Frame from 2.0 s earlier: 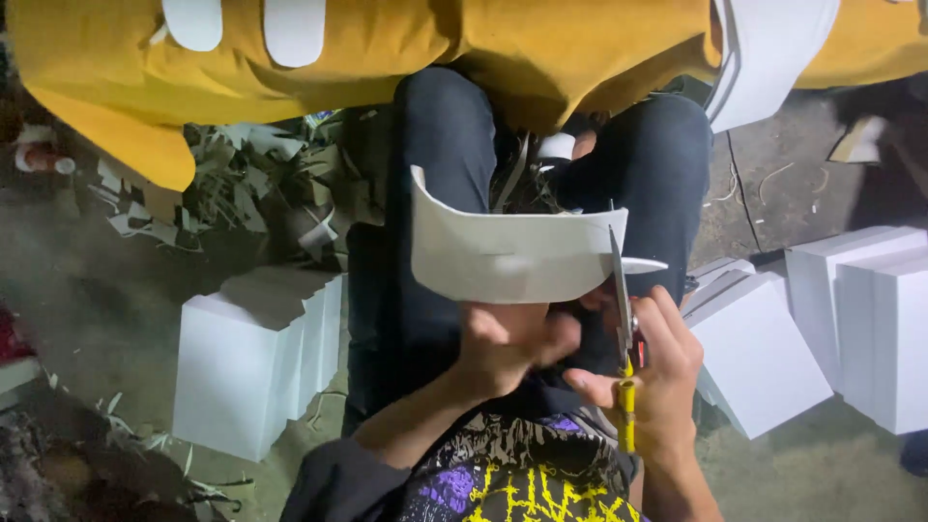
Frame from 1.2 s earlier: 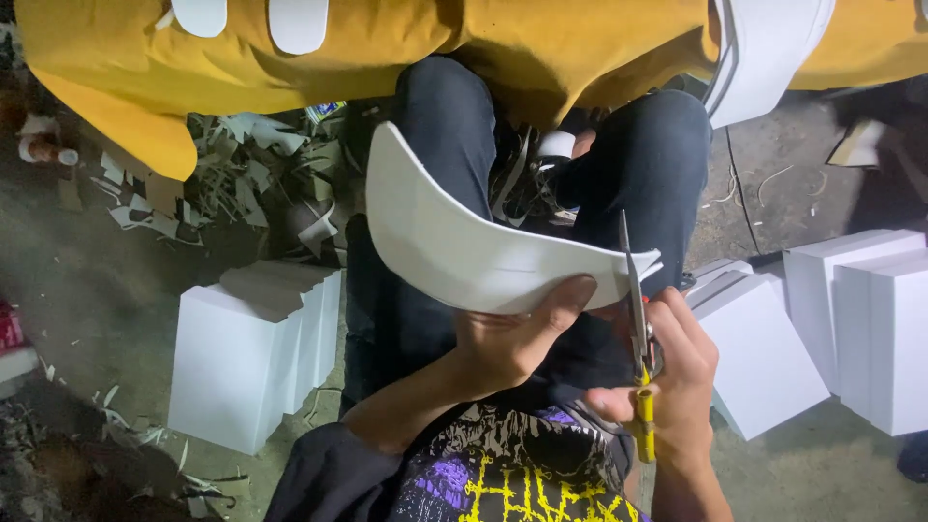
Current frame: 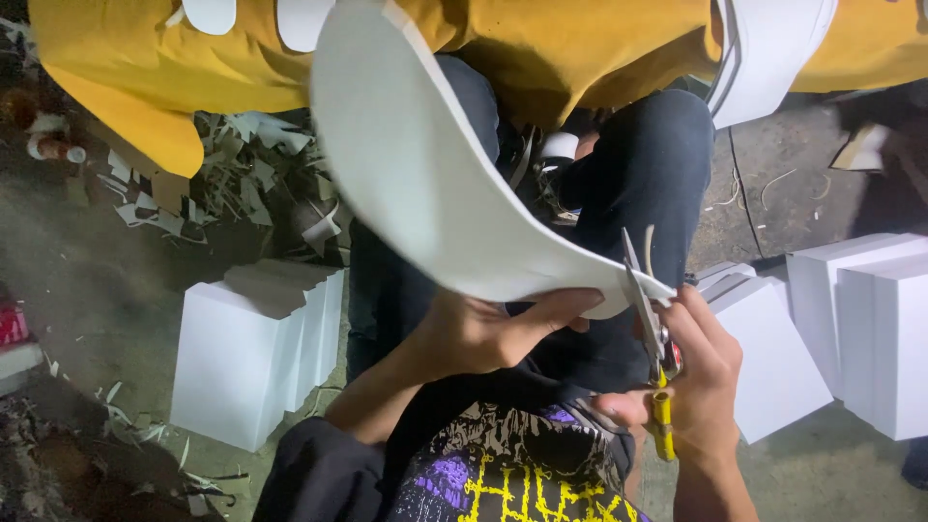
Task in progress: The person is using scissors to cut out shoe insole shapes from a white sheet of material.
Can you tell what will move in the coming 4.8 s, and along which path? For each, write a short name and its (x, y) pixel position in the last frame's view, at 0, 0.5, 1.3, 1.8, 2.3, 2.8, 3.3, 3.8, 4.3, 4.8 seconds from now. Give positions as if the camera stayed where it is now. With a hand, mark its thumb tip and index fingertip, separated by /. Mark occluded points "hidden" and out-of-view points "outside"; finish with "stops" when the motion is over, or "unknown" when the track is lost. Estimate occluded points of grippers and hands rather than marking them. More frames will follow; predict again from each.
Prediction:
scissors with yellow and red handles: (655, 348) (675, 333) (618, 335) (608, 337) (607, 340) (607, 339) (604, 340) (602, 337) (605, 337) (612, 328)
white cut insole: (457, 218) (473, 150) (434, 146) (445, 150) (451, 154) (459, 155) (454, 158) (452, 155) (463, 157) (480, 165)
left hand: (583, 314)/(590, 285) (584, 284)/(604, 219) (535, 232)/(524, 211) (542, 235)/(525, 211) (541, 240)/(527, 216) (536, 235)/(529, 220) (539, 233)/(525, 211) (542, 231)/(500, 196) (538, 234)/(528, 218) (547, 250)/(543, 238)
right hand: (601, 404)/(639, 335) (633, 366)/(628, 333) (591, 373)/(576, 331) (569, 375)/(584, 353) (576, 394)/(579, 347) (589, 396)/(571, 346) (579, 396)/(572, 348) (577, 390)/(572, 347) (563, 378)/(603, 363) (576, 390)/(600, 342)

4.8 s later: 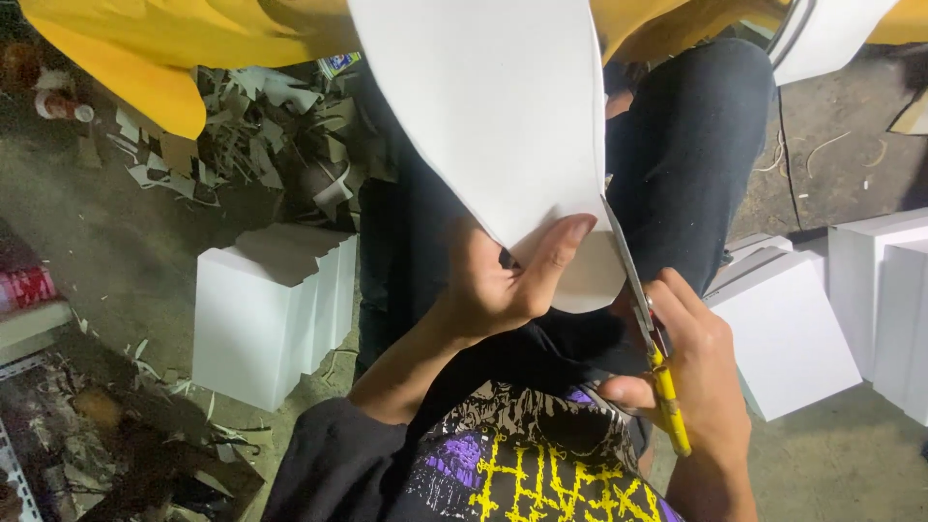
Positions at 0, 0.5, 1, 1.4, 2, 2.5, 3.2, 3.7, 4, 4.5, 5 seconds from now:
scissors with yellow and red handles: (647, 319) (652, 325) (649, 339) (647, 349) (665, 415) (665, 267) (689, 307) (700, 306) (706, 313) (713, 338) (722, 339)
white cut insole: (505, 130) (525, 141) (546, 159) (531, 164) (578, 163) (563, 190) (608, 214) (626, 221) (630, 236) (636, 250) (643, 241)
left hand: (576, 229)/(575, 218) (583, 244)/(583, 223) (572, 226)/(564, 250) (570, 251)/(559, 236) (590, 223)/(560, 181) (603, 244)/(564, 204) (642, 273)/(638, 249) (645, 277)/(637, 245) (649, 286)/(644, 258) (648, 297)/(635, 293) (651, 297)/(651, 277)
right hand: (605, 389)/(631, 331) (593, 370)/(657, 348) (595, 398)/(638, 354) (592, 393)/(638, 358) (611, 426)/(659, 374) (596, 410)/(658, 363) (645, 330)/(654, 348) (657, 322)/(669, 347) (664, 320)/(658, 327) (678, 371)/(660, 314) (664, 347)/(679, 342)

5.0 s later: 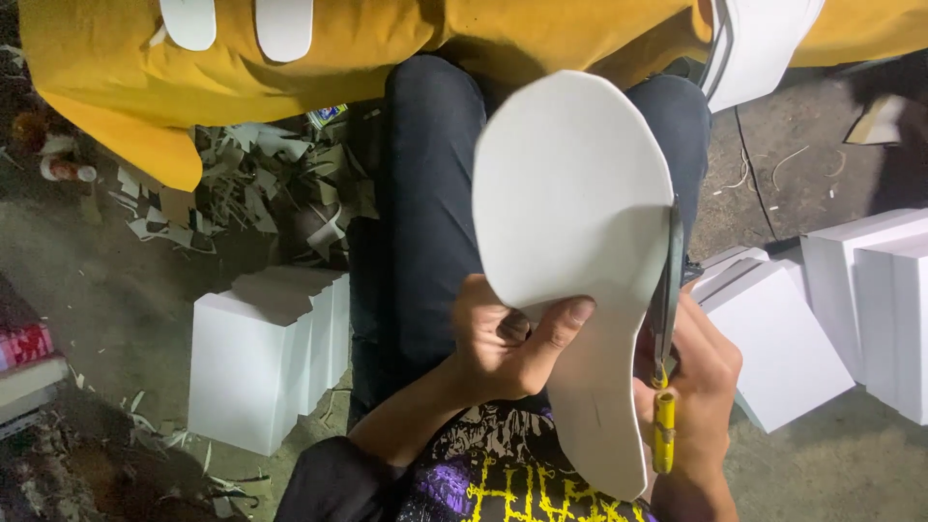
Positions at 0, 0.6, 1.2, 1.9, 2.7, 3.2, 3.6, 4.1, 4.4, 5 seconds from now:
scissors with yellow and red handles: (664, 345) (677, 345) (693, 302) (674, 318) (649, 330) (640, 346) (630, 355) (670, 298) (588, 335) (583, 301)
white cut insole: (583, 261) (594, 274) (576, 154) outside hidden hidden hidden hidden hidden hidden
white sheet with traced insole outline: hidden hidden hidden hidden outside outside outside (660, 191) (504, 212) (520, 222)
left hand: (589, 310)/(591, 293) (590, 323)/(575, 325) (558, 236)/(551, 222) outside outside outside outside (692, 269)/(634, 265) (528, 243)/(520, 215) (529, 266)/(526, 222)
right hand: (610, 355)/(633, 352) (628, 405)/(656, 359) (691, 322)/(643, 313) (667, 319)/(631, 308) (641, 329)/(610, 321) (633, 344)/(597, 338) (620, 355)/(592, 348) (623, 313)/(621, 277) (545, 344)/(558, 353) (567, 338)/(535, 265)

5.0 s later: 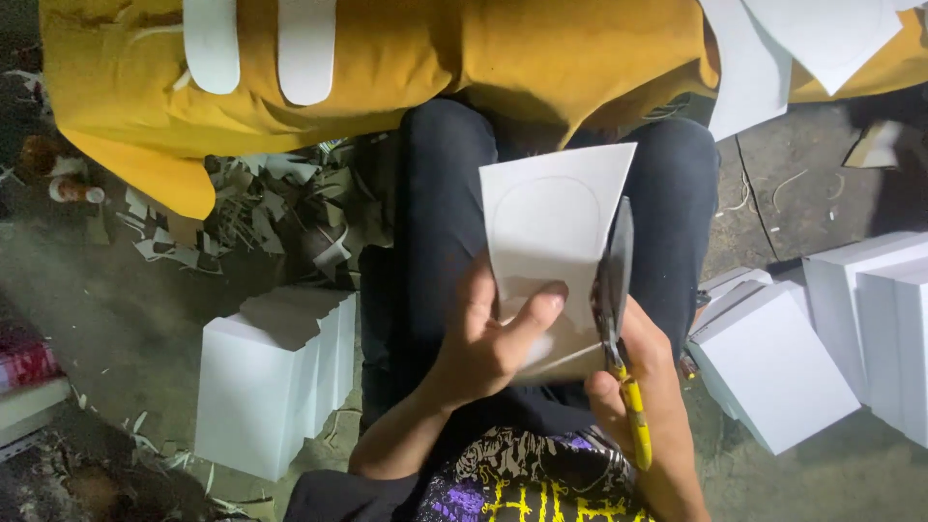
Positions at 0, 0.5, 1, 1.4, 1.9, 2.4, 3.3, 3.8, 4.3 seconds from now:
scissors with yellow and red handles: (612, 336) (594, 358) (604, 373) (614, 379) (626, 387) (637, 394) (622, 376) (632, 382) (632, 390)
white sheet with traced insole outline: (548, 258) (529, 282) (535, 315) (536, 319) (540, 335) (540, 343) (536, 293) (509, 328) (489, 345)
left hand: (557, 301)/(553, 257) (541, 283)/(526, 283) (556, 333)/(564, 299) (557, 334)/(574, 309) (561, 348)/(570, 345) (568, 362)/(537, 372) (566, 351)/(577, 333) (602, 344)/(613, 317) (553, 302)/(609, 326)
right hand: (602, 377)/(560, 297) (553, 390)/(575, 363) (564, 425)/(565, 343) (578, 446)/(594, 380) (586, 450)/(597, 378) (598, 463)/(591, 356) (583, 432)/(590, 374) (595, 443)/(594, 375) (596, 460)/(592, 378)

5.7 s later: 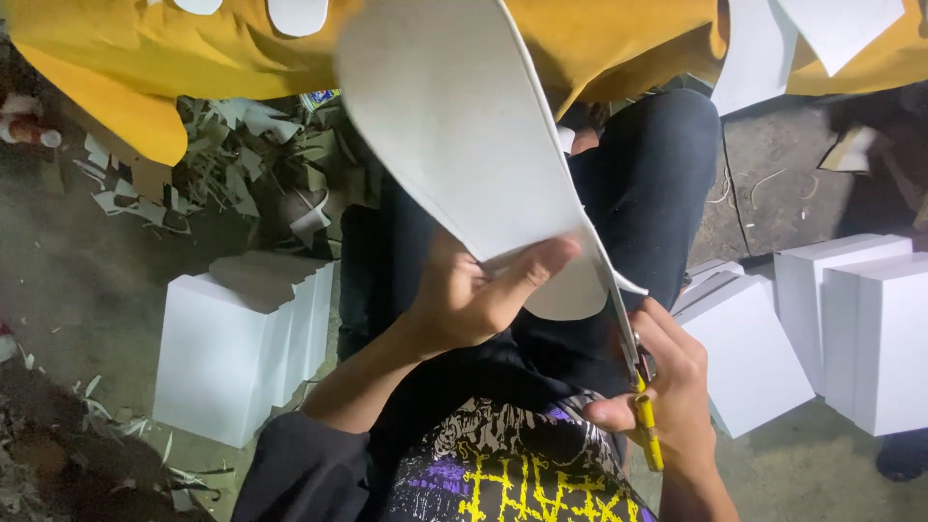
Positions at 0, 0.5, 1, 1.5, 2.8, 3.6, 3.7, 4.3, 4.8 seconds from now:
scissors with yellow and red handles: (632, 352) (633, 347) (624, 350) (629, 353) (599, 347) (598, 355) (597, 356) (606, 350) (617, 350)
white sheet with traced insole outline: (486, 160) (501, 160) (496, 157) (487, 161) (478, 167) (499, 186) (507, 187) (508, 189) (536, 188)
left hand: (572, 278)/(572, 225) (591, 266)/(583, 189) (543, 236)/(536, 230) (554, 249)/(545, 248) (534, 235)/(530, 244) (525, 245)/(483, 201) (531, 238)/(513, 250) (556, 262)/(523, 248) (565, 271)/(567, 260)
right hand: (589, 408)/(629, 370) (592, 400)/(606, 336) (579, 401)/(619, 365) (581, 396)/(629, 366) (589, 394)/(552, 337) (565, 394)/(585, 371) (562, 396)/(586, 371) (579, 399)/(570, 353) (601, 407)/(570, 324)

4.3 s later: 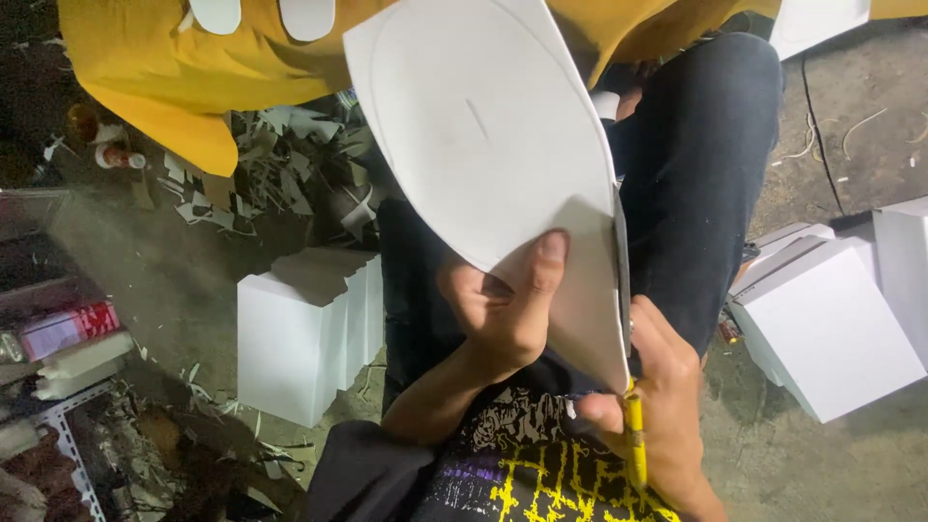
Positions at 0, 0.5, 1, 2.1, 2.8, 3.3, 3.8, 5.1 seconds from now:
scissors with yellow and red handles: (628, 348) (638, 348) (635, 341) (652, 335) (658, 342) (665, 346) (669, 350) (648, 326)
white sheet with traced insole outline: (508, 181) (536, 178) (544, 178) (555, 215) (558, 228) (572, 266) (556, 295) (532, 248)
left hand: (563, 257)/(529, 243) (571, 267)/(577, 253) (563, 262)/(571, 251) (582, 249)/(583, 233) (564, 262)/(570, 246) (571, 288)/(580, 276) (571, 299)/(557, 310) (595, 318)/(634, 296)
right hand: (591, 405)/(594, 348) (611, 414)/(592, 318) (594, 390)/(607, 348) (597, 384)/(632, 354) (604, 390)/(644, 357) (605, 400)/(655, 352) (618, 419)/(654, 335) (592, 384)/(619, 318)

